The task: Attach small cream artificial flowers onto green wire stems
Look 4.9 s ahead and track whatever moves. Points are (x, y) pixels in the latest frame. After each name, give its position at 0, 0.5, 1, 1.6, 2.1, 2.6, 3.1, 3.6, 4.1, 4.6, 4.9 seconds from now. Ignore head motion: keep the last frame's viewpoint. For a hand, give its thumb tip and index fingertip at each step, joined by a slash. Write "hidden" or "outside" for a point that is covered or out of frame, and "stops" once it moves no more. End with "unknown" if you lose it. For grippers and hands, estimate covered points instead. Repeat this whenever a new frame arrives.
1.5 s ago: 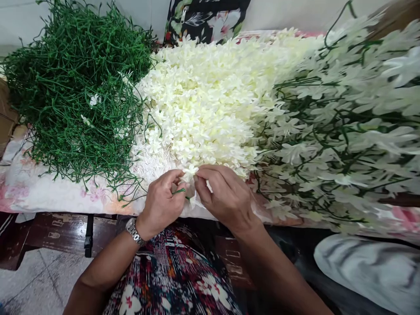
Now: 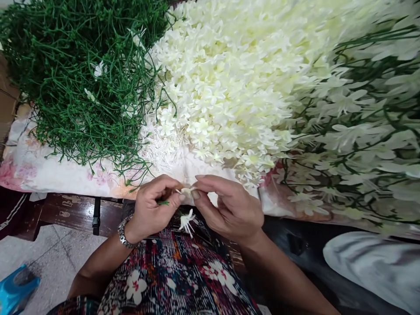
green wire stem with cream blossom: (169, 204) (147, 200) (147, 202) (161, 198) (164, 197) (172, 203) (165, 203) (173, 208) (182, 203) (184, 195) (190, 192)
small cream flower: (186, 192) (161, 188) (161, 187) (173, 185) (177, 183) (179, 186) (184, 185) (189, 196) (197, 211) (193, 193) (209, 206)
left hand: (183, 196)/(183, 193) (155, 189)/(157, 192) (158, 189)/(158, 192) (170, 187)/(169, 188) (175, 187)/(174, 190) (177, 191)/(181, 193) (180, 193)/(184, 194) (185, 200)/(188, 206) (178, 200)/(191, 198) (185, 185)/(191, 185) (183, 188)/(196, 189)
right hand: (196, 191)/(196, 178) (184, 172)/(181, 173) (185, 180)/(184, 184) (186, 190)/(182, 189) (190, 185)/(182, 186) (191, 186)/(182, 188) (191, 189)/(186, 187) (192, 197)/(186, 186) (204, 207)/(200, 206) (196, 195)/(194, 192) (208, 202)/(206, 201)

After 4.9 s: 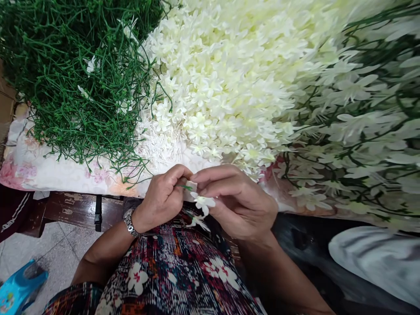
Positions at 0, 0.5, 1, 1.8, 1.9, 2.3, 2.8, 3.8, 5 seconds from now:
green wire stem with cream blossom: (186, 189) (182, 195) (176, 196) (180, 194) (179, 194) (176, 191) (171, 192) (161, 203) (162, 201)
small cream flower: (203, 203) (194, 192) (199, 193) (193, 192) (193, 192) (192, 188) (188, 186) (183, 176) (179, 177)
left hand: (180, 185)/(192, 186) (184, 189)/(189, 185) (180, 188)/(188, 187) (182, 188)/(190, 191) (182, 188)/(190, 190) (181, 187)/(188, 188) (180, 184)/(185, 191) (182, 180)/(181, 185) (178, 179)/(181, 184)
right hand: (203, 199)/(200, 198) (199, 192)/(195, 189) (205, 192)/(203, 191) (198, 194)/(195, 194) (197, 196)/(195, 196) (196, 189)/(192, 189) (191, 186)/(188, 188) (191, 182)/(188, 176) (188, 178)/(181, 179)

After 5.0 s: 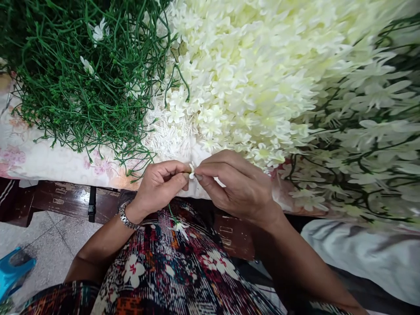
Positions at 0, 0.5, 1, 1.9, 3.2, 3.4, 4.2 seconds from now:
green wire stem with cream blossom: (172, 197) (182, 193) (184, 194) (183, 192) (180, 193) (183, 194) (179, 191)
small cream flower: (192, 172) (195, 182) (196, 188) (196, 188) (190, 189) (191, 192) (185, 183)
left hand: (191, 174)/(193, 179) (197, 183)/(193, 189) (193, 186)/(192, 188) (187, 189)/(194, 194) (184, 187)/(189, 190) (186, 190)/(192, 194) (182, 184)/(186, 191)
right hand: (201, 174)/(195, 175) (206, 185)/(202, 181) (207, 189)/(202, 187) (203, 191)/(199, 191) (199, 195)/(198, 189) (198, 195)/(197, 192) (193, 184)/(189, 188)

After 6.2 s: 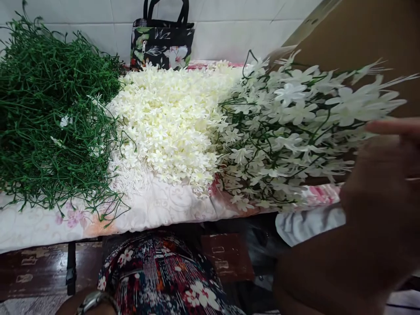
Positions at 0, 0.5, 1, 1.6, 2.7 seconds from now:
bare forked green wire stem: (115, 208) (115, 208) (120, 211) (159, 192) (122, 213)

